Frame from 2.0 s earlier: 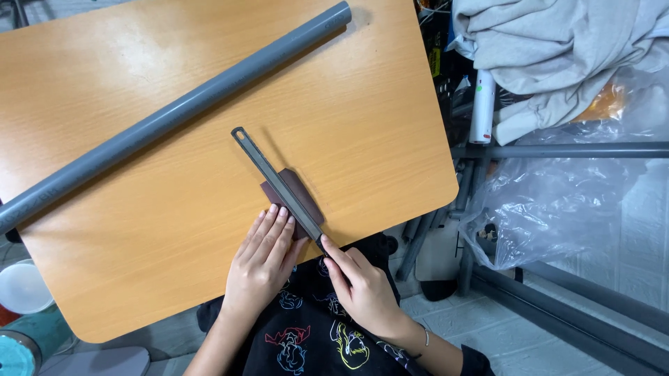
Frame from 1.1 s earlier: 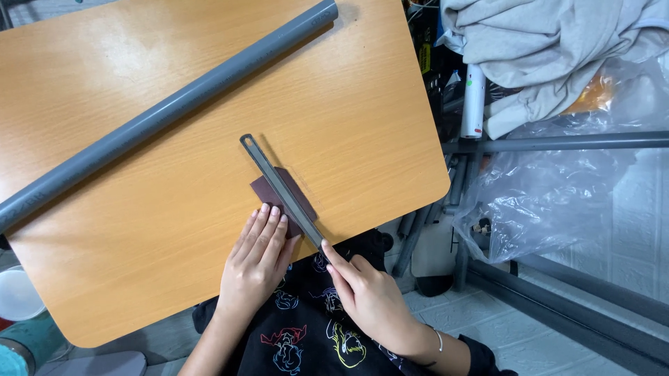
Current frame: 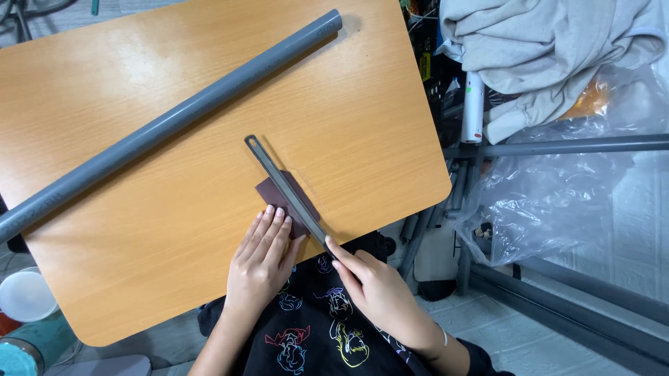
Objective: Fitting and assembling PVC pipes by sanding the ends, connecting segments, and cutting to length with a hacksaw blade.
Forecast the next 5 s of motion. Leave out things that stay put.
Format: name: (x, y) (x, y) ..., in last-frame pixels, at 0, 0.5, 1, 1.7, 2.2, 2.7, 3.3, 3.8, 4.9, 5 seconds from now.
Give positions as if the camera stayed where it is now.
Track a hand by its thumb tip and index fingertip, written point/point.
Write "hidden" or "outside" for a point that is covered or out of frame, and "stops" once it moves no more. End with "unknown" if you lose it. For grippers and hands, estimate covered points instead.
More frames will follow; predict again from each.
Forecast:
gray PVC pipe: (162, 126) (162, 126) (162, 126) (162, 126) (162, 126) (162, 126) (162, 126) (162, 126) (222, 103) (242, 90)
hacksaw blade with black taped handle: (299, 207) (352, 146) (486, 113) (617, 205) (644, 201) (632, 215) (653, 238) (520, 107) (310, 105) (299, 117)
folded maroon sandpaper: (289, 203) (284, 199) (261, 221) (315, 140) (448, 168) (238, 226) (507, 224) (358, 146) (366, 138) (366, 138)
left hand: (297, 238)/(286, 219) (303, 239)/(290, 213) (293, 250)/(272, 224) (316, 194)/(326, 149) (432, 206)/(447, 177) (261, 269)/(262, 238) (503, 242)/(518, 227) (347, 196)/(338, 145) (162, 181)/(130, 167) (180, 169)/(153, 150)
right hand: (339, 267)/(327, 236) (370, 223)/(370, 205) (447, 215)/(450, 199) (550, 235)/(556, 225) (561, 243)/(570, 232) (567, 236)/(577, 227) (573, 253)/(590, 243) (447, 195)/(452, 176) (330, 192)/(322, 172) (324, 195)/(313, 175)

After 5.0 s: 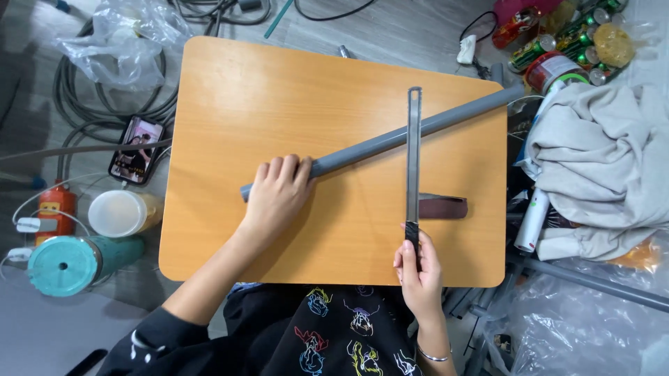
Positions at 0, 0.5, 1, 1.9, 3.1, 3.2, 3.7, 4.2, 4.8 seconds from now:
gray PVC pipe: (385, 142) (413, 140) (427, 138) (444, 152) (444, 160) (444, 161) (450, 161) (448, 157) (451, 155)
hacksaw blade with black taped handle: (413, 178) (401, 179) (388, 187) (453, 201) (451, 209) (448, 208) (450, 207) (462, 201) (455, 203)
left hand: (311, 177)/(303, 156) (337, 173)/(333, 150) (342, 170)/(333, 153) (353, 171)/(352, 150) (351, 180)/(354, 158) (350, 180)/(354, 158) (355, 176)/(351, 157) (355, 175)/(354, 158) (359, 171)/(358, 152)
right hand: (406, 246)/(403, 226) (402, 246)/(397, 227) (392, 247)/(393, 230) (417, 256)/(412, 245) stops

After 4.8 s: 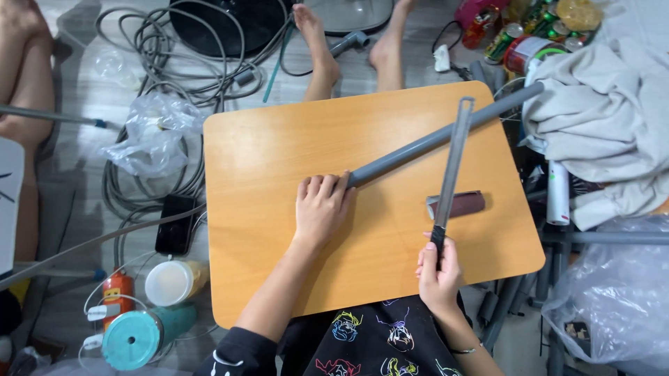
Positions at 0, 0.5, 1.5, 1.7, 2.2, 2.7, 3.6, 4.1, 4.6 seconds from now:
gray PVC pipe: (426, 144) (424, 143) (416, 148) (416, 146) (410, 140) (411, 148) (412, 137) stops
hacksaw blade with black taped handle: (448, 185) (443, 180) (378, 167) (377, 167) (375, 164) (367, 166) (353, 172) (356, 175) (354, 169)
left hand: (351, 185)/(344, 168) (347, 181)/(343, 165) (332, 186)/(324, 167) (331, 186)/(321, 161) (330, 187)/(323, 170) (323, 185)/(320, 167) (342, 175)/(338, 159) stops
right hand: (429, 247)/(426, 236) (432, 244)/(421, 234) (395, 219)/(388, 210) (393, 217)/(388, 208) (391, 215)/(386, 206) (384, 215)/(384, 209) (373, 216)/(376, 214) (372, 218)/(378, 214) (371, 214)/(378, 207)

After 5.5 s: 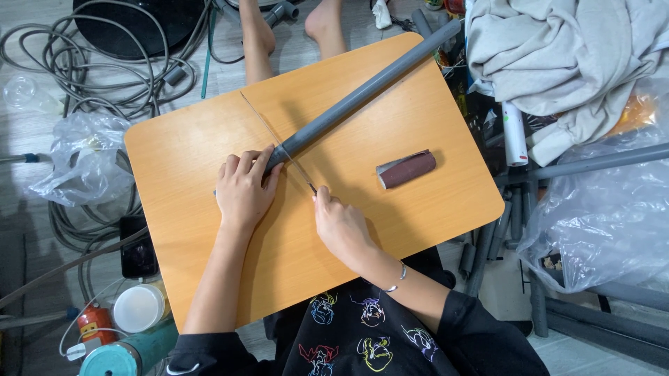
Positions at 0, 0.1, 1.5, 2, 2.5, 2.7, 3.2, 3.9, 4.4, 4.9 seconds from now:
hacksaw blade with black taped handle: (291, 159) (291, 159) (290, 159) (283, 143) (270, 128) (272, 129) (273, 129) (284, 148) (274, 132) (290, 156)
right hand: (315, 200)/(324, 193) (316, 201)/(324, 195) (316, 200)/(324, 196) (305, 184)/(312, 180) (295, 171)/(303, 162) (296, 171)/(305, 162) (297, 171)/(305, 162) (307, 188)/(314, 178) (298, 174)/(305, 167) (310, 196)/(318, 188)

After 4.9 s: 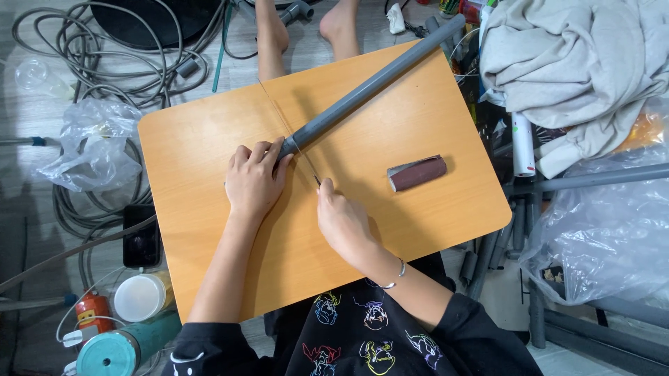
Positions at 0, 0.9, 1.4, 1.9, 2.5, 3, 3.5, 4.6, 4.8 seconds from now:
hacksaw blade with black taped handle: (301, 151) (306, 160) (303, 158) (305, 151) (290, 129) (301, 147) (304, 148) (293, 134) (293, 128)
right hand: (319, 193)/(327, 185) outside (322, 208)/(333, 173) (330, 191)/(333, 184) (310, 171)/(317, 168) (323, 188)/(330, 181) (323, 190)/(330, 184) (318, 176)/(325, 171) (313, 173)/(321, 168)

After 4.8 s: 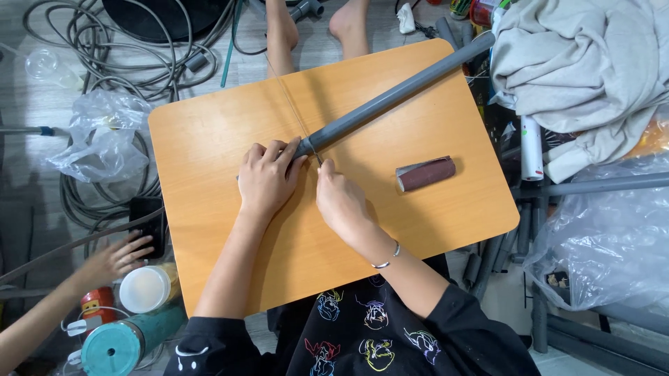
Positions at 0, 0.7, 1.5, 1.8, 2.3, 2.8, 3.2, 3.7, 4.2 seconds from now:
hacksaw blade with black taped handle: (304, 128) (306, 135) (302, 125) (308, 137) (300, 127) (315, 159) (302, 128) (313, 152) (310, 146)
right hand: (323, 173)/(330, 169) (324, 177)/(330, 174) (319, 166)/(327, 164) (325, 178)/(332, 175) (319, 170)/(327, 167) (333, 201)/(340, 197) (320, 172)/(327, 168) (327, 193)/(334, 189) (326, 189)/(334, 184)

